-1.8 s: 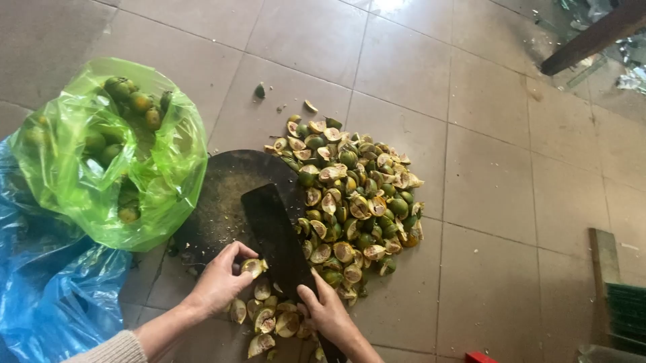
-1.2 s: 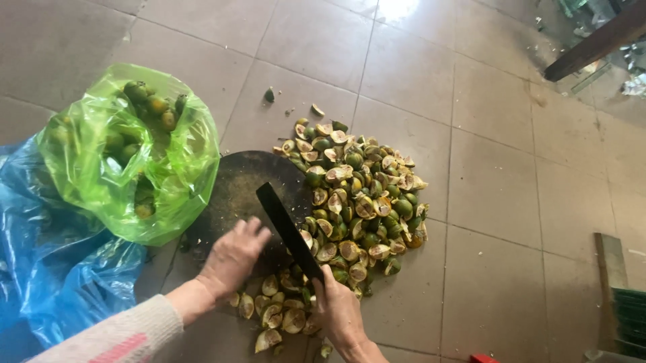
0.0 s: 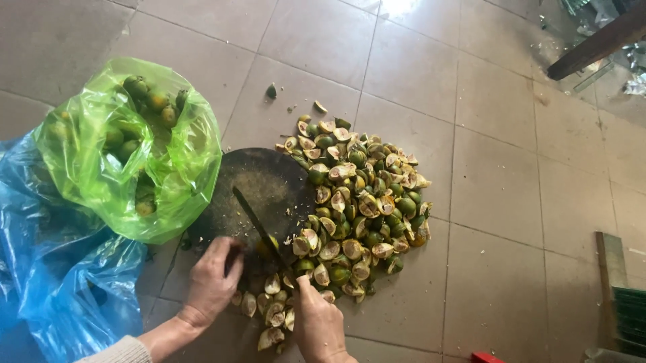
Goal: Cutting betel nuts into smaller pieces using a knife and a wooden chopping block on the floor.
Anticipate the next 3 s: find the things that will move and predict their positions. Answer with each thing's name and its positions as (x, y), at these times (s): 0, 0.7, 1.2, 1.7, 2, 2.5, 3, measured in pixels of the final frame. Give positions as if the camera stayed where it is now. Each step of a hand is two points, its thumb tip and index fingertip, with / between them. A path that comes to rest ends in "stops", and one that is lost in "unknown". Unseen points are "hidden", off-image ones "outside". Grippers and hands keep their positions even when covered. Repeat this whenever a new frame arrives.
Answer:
black cleaver knife: (266, 238) (292, 251) (343, 241) (329, 246) (295, 250) (274, 212) (265, 222)
yellow-green betel nut half: (268, 247) (265, 262) (270, 273) (275, 285) stops
left hand: (241, 255)/(242, 247) (269, 275)/(261, 242) (291, 252)/(306, 243) (277, 250)/(276, 243) (270, 244)/(258, 233) (252, 251)/(248, 244) (237, 241)/(235, 236)
right hand: (307, 306)/(302, 277) (310, 301)/(308, 293) (349, 295)/(351, 290) (339, 297)/(339, 299) (319, 305)/(325, 296) (298, 280)/(300, 271) (307, 295)/(299, 272)

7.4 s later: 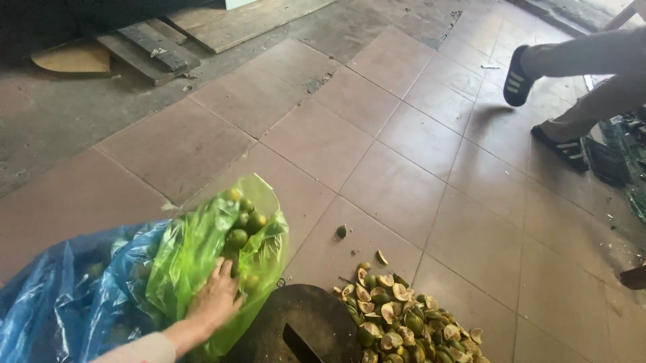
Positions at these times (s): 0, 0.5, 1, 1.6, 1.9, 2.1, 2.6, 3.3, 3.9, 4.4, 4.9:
left hand: (236, 299)/(231, 269) (254, 316)/(249, 284) outside outside outside outside outside outside outside outside outside

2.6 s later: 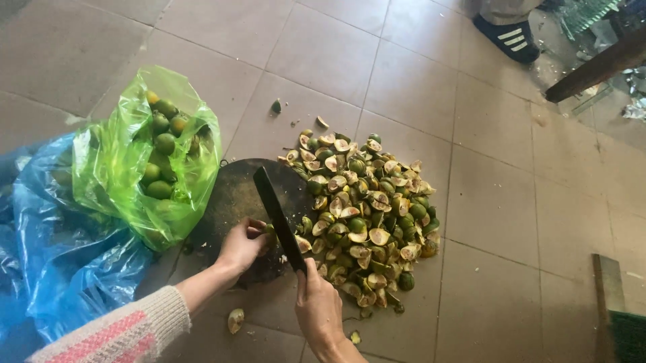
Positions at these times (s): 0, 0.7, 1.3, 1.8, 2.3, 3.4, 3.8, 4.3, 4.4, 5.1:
black cleaver knife: (281, 222) (279, 212) (277, 221) (272, 226) (269, 233) (261, 254) (275, 248) (289, 239) (289, 243) (280, 235)
green betel nut: (268, 235) (271, 236) (268, 237) (265, 244) (262, 249) (265, 264) (265, 263) (268, 254) (269, 255) (275, 251)
left hand: (272, 235)/(266, 232) (268, 236)/(263, 235) (268, 239)/(264, 235) (267, 241)/(259, 237) (255, 246)/(251, 240) (247, 258)/(243, 249) (271, 260)/(263, 252) (271, 254)/(262, 249) (271, 254)/(263, 247) (273, 253)/(268, 247)
right hand: (300, 275)/(302, 273) (301, 269)/(301, 256) (295, 275)/(300, 271) (293, 284)/(297, 273) (296, 293)/(296, 272) (301, 315)/(296, 293) (295, 300)/(299, 294) (308, 295)/(310, 288) (307, 298)/(311, 287) (302, 289)/(307, 277)

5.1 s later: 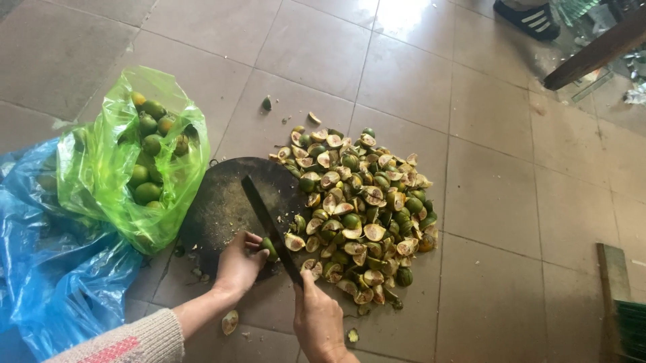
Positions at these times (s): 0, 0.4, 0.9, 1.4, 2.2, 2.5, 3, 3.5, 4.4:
black cleaver knife: (273, 232) (273, 230) (277, 230) (268, 243) (289, 249) (269, 248) (261, 248) (256, 252) (289, 239)
green betel nut: (268, 248) (270, 247) (272, 238) (270, 251) (267, 255) (257, 252) (256, 254) (253, 256) hidden
left hand: (267, 250)/(261, 244) (263, 254)/(261, 248) (214, 226)/(210, 223) (190, 221)/(187, 220) (270, 262)/(262, 251) (266, 264)/(262, 240) (263, 264)/(256, 245) (264, 266)/(257, 243) (239, 252)/(262, 240)
right hand: (296, 286)/(302, 274) (300, 291)/(305, 271) (303, 300)/(300, 280) (299, 294)/(302, 279) (304, 286)/(301, 275) (301, 309)/(297, 294) (297, 307)/(295, 285) (304, 309)/(296, 286) (323, 296)/(317, 279)

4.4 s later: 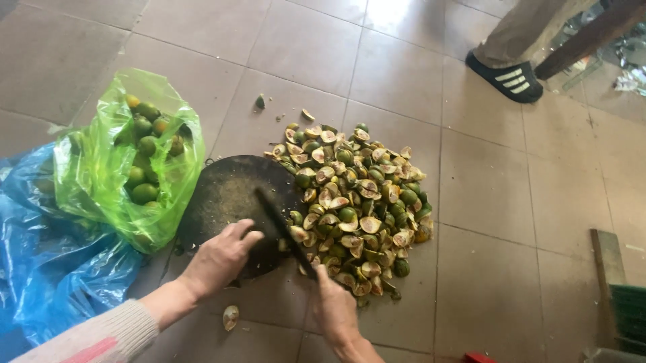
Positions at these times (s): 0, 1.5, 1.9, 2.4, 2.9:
black cleaver knife: (286, 234) (266, 227) (269, 210) (261, 240) (269, 230)
green betel nut half: hidden (267, 243) (265, 217) (270, 242) (272, 235)
left hand: (236, 248)/(259, 235) (243, 258)/(245, 249) (234, 250)/(232, 240) (256, 262)/(246, 237) (247, 254)/(238, 251)
right hand: (321, 288)/(315, 271) (298, 290)/(299, 270) (299, 279)/(302, 260) (301, 304)/(297, 277) (304, 295)/(303, 268)

